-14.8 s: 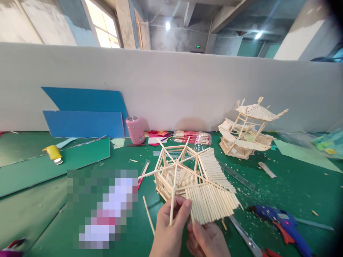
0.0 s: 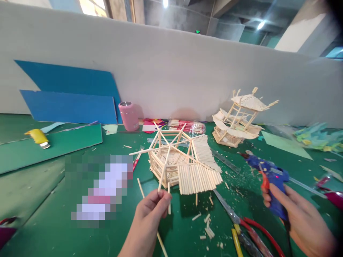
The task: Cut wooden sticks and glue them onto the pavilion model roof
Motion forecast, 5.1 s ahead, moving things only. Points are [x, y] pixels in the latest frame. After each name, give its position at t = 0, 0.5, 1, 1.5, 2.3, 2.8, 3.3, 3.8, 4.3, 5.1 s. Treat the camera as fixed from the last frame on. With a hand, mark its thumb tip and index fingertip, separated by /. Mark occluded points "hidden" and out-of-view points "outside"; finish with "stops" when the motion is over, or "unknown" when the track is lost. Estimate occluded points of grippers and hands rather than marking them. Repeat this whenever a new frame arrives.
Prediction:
blue hot glue gun: [273, 180] [268, 185] [260, 192] stops
short wooden stick: [169, 198] [173, 195] [175, 194] [175, 189] [177, 184] stops
left hand: [171, 192]/[171, 203] [175, 188]/[174, 198] [175, 184]/[174, 197] [177, 180]/[174, 191] [178, 178]/[177, 189] [178, 176]/[177, 187] [179, 177]/[177, 187] [179, 177]/[178, 186] [179, 177]/[178, 187] [180, 175]/[176, 189]

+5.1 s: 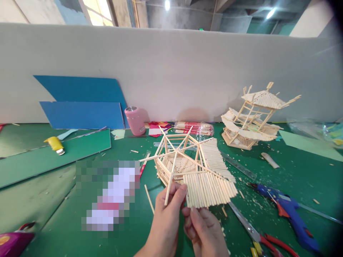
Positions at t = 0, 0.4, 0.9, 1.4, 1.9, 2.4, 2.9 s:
left hand: [187, 185]/[184, 200] [187, 184]/[185, 199] [184, 187]/[185, 197] [194, 204]/[191, 216] stops
right hand: [190, 208]/[183, 214] [190, 209]/[183, 215] [192, 222]/[186, 234] [222, 212]/[212, 204] [196, 175]/[187, 177] [183, 173]/[192, 183] [185, 170]/[191, 183]

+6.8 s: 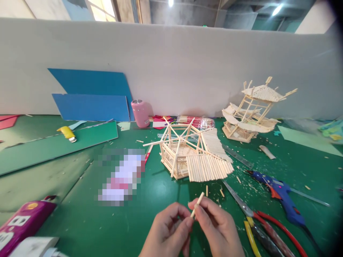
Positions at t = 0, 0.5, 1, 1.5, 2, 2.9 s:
long wooden stick: [196, 207] [180, 199] [184, 199] [185, 198] [185, 197] [189, 197]
right hand: [196, 207]/[187, 211] [185, 197]/[176, 200] [184, 192]/[181, 207] [186, 187]/[182, 200] [186, 183]/[181, 196] [191, 183]/[184, 194]

